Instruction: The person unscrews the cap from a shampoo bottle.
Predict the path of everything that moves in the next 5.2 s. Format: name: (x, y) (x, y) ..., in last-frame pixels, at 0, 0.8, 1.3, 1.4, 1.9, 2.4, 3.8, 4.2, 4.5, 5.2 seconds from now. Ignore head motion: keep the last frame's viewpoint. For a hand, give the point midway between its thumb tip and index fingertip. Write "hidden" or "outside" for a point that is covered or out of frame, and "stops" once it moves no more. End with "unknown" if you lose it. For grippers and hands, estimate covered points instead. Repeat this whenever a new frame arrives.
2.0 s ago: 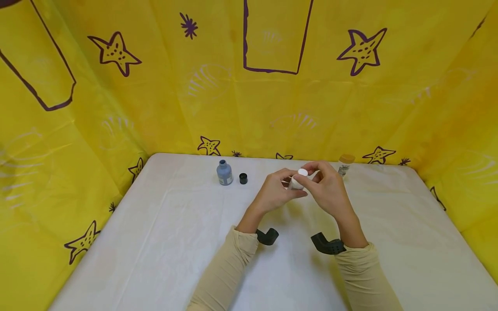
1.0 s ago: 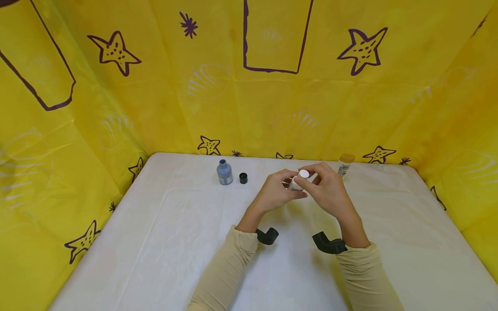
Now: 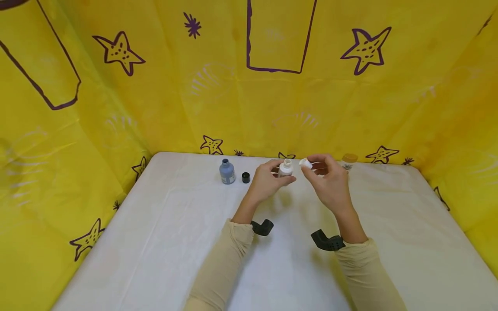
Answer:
small white bottle: (286, 170) (277, 159) (279, 162) (279, 163) (279, 165) stops
small white cap: (305, 163) (296, 165) (294, 169) (294, 169) (292, 172) (292, 172) hidden (293, 174) stops
left hand: (291, 170) (279, 157) (280, 162) (280, 163) (280, 165) (279, 166) (328, 156) (335, 159) (342, 167) (345, 172)
right hand: (304, 164) (292, 166) (291, 170) (291, 170) (289, 173) (289, 174) (353, 160) (350, 156) (348, 156) (342, 161)

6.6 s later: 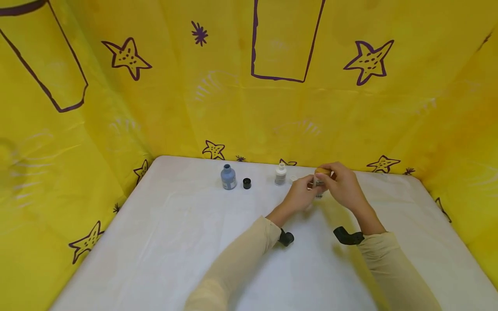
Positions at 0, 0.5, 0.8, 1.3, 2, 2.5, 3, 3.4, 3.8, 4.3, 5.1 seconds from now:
white labelled shampoo tube: (319, 185) (306, 187) (301, 188) (296, 189) (296, 190) (298, 192) (299, 203) (297, 191) stops
orange cap: (322, 171) (310, 174) (304, 173) (299, 174) (301, 178) (303, 180) (305, 189) (304, 178) stops
left hand: (324, 185) (312, 189) (307, 189) (302, 189) (302, 196) (303, 198) (304, 204) (304, 197) stops
right hand: (318, 173) (305, 175) (299, 175) (292, 176) (297, 181) (300, 184) (302, 193) (302, 180) stops

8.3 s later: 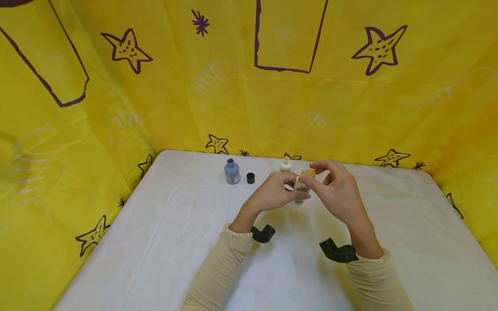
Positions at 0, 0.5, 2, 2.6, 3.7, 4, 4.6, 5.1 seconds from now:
white labelled shampoo tube: (301, 188) (298, 187) (299, 187) (300, 188) (302, 185) (303, 179) (322, 168) (329, 165)
orange cap: (307, 174) (305, 174) (307, 174) (307, 176) (319, 169) (335, 165) (344, 166) (354, 169)
left hand: (309, 193) (306, 194) (305, 195) (307, 195) (308, 191) (308, 180) (326, 166) (331, 163)
right hand: (304, 173) (301, 173) (304, 175) (302, 175) (314, 169) (329, 162) (342, 162) (351, 168)

